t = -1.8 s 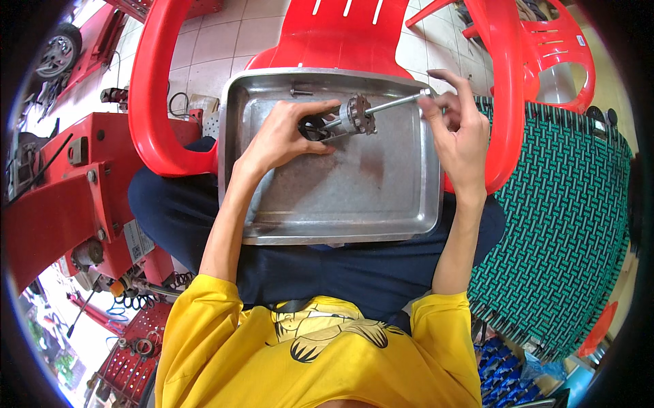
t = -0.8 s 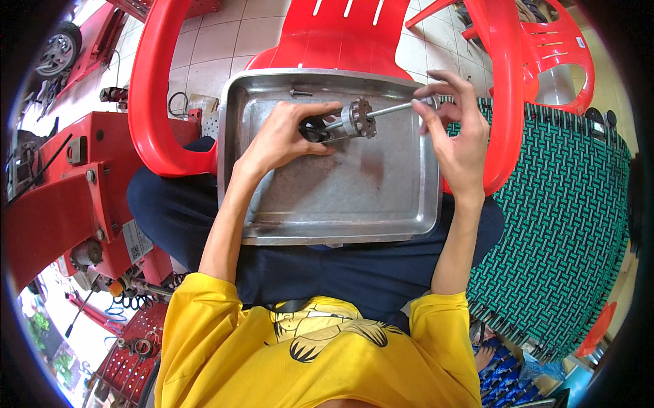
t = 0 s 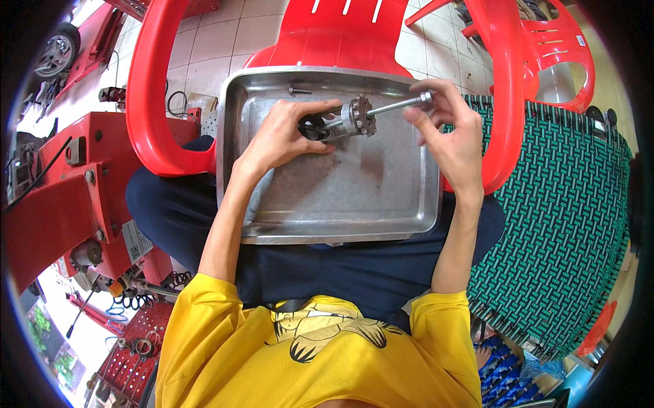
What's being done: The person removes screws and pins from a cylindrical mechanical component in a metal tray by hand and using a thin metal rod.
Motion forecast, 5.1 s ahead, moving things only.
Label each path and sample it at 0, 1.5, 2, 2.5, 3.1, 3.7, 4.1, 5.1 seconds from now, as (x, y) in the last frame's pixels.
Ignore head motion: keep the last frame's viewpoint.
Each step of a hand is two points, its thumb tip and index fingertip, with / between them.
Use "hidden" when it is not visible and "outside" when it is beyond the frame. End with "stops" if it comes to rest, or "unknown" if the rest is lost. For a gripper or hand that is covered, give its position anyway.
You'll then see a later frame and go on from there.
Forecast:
long silver threaded rod: (396, 105) (398, 121) (399, 133) (395, 110) (391, 109) stops
right hand: (404, 106)/(414, 99) (411, 110)/(424, 98) (403, 128)/(412, 103) (413, 105)/(420, 97) (411, 108)/(415, 103) (408, 104)/(420, 103) (402, 105)/(418, 103) (397, 104)/(413, 103)

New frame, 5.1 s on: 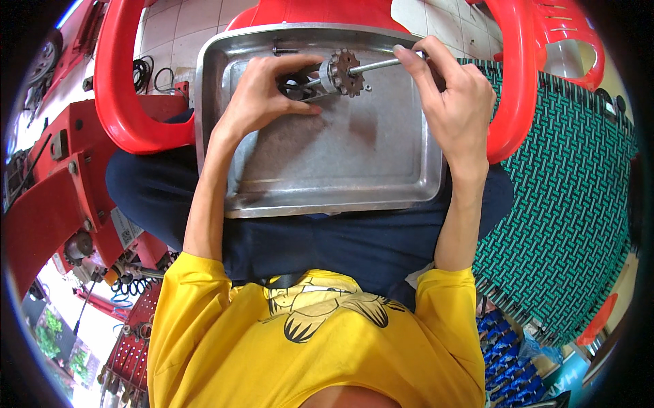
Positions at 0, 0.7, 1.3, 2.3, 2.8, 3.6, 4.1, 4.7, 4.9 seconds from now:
cylindrical metal component with toothed end: (323, 79) (298, 58) (319, 92) (324, 84) (329, 107) (304, 104) (301, 96) stops
long silver threaded rod: (381, 64) outside (322, 33) (331, 26) (355, 54) (349, 62) (344, 55) stops
short silver bolt: hidden (341, 78) hidden (380, 91) (371, 81) (363, 87) (358, 77) (345, 80) (346, 80)
left hand: (315, 111)/(321, 62) (312, 85)/(308, 60) (331, 89)/(341, 113) (337, 106)/(315, 93) (336, 129)/(307, 115) (303, 135)/(280, 96) (325, 111)/(306, 73) (334, 95)/(331, 76) (334, 92)/(329, 61)
right hand: (393, 56)/(412, 56) (374, 77)/(372, 55) (348, 104)/(350, 88) (391, 91)/(391, 73) (378, 83)/(383, 73) (366, 85)/(384, 78) (370, 81)/(378, 68) (360, 92)/(365, 75) (358, 91)/(366, 75)

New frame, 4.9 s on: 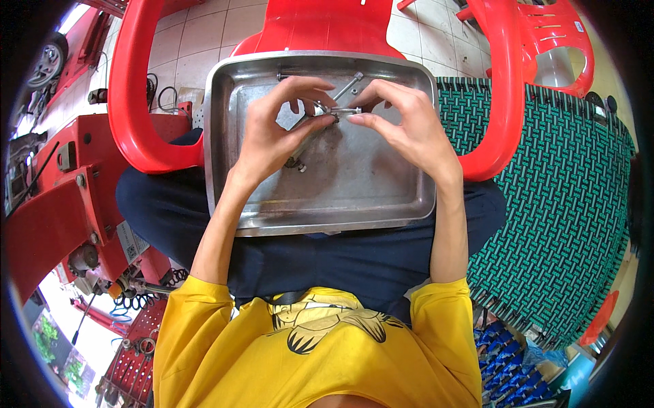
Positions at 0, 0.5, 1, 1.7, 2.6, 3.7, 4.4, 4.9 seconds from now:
left hand: (334, 120)/(330, 90) (336, 119)/(329, 102) (332, 116)/(326, 96) (334, 117)/(325, 94) (334, 115)/(326, 100) (321, 119)/(319, 112) stops
right hand: (357, 119)/(363, 103) (357, 119)/(360, 103) (358, 118)/(360, 103) (356, 119)/(360, 104) (356, 120)/(359, 105) (343, 105)/(350, 80) (356, 98)/(355, 84) (349, 117)/(343, 108)

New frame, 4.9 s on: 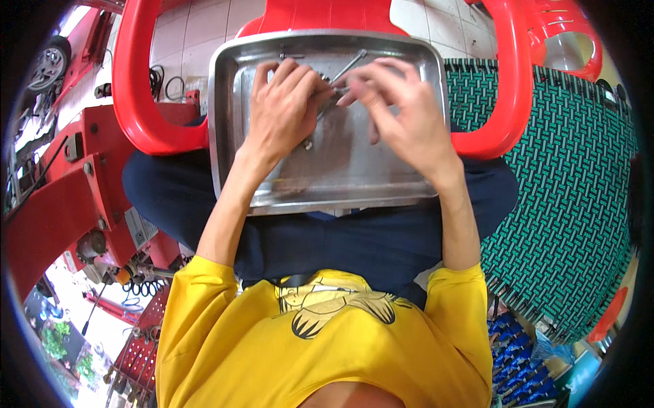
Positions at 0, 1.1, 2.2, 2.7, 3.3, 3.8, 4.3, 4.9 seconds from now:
short silver bolt: (340, 90) (345, 106) (351, 90) (346, 85) (368, 109) (364, 83) stops
long dark bolt: (291, 56) (291, 56) (291, 56) (291, 56) (291, 56) (296, 62) (284, 63) (338, 73)
left hand: (325, 90)/(319, 88) (330, 97)/(324, 93) (328, 96)/(327, 94) (329, 97)/(325, 94) (328, 88)/(321, 74) (294, 77)/(297, 56) (286, 70)/(279, 59) (323, 84)/(320, 74)
right hand: (351, 89)/(347, 82) (361, 76)/(355, 71) (355, 88)/(361, 72) (353, 103)/(361, 81) (373, 112)/(382, 95) (365, 94)/(375, 87) (371, 79)/(380, 74) (356, 73)/(362, 61)

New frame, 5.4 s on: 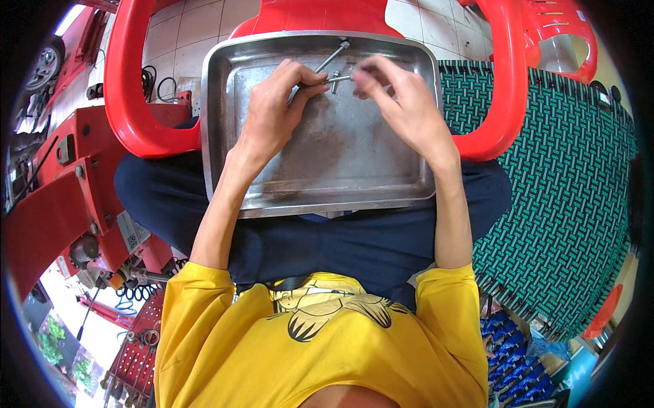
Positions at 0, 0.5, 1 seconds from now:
right hand: (356, 77)/(362, 78) (353, 79)/(359, 78) (349, 90)/(362, 57)

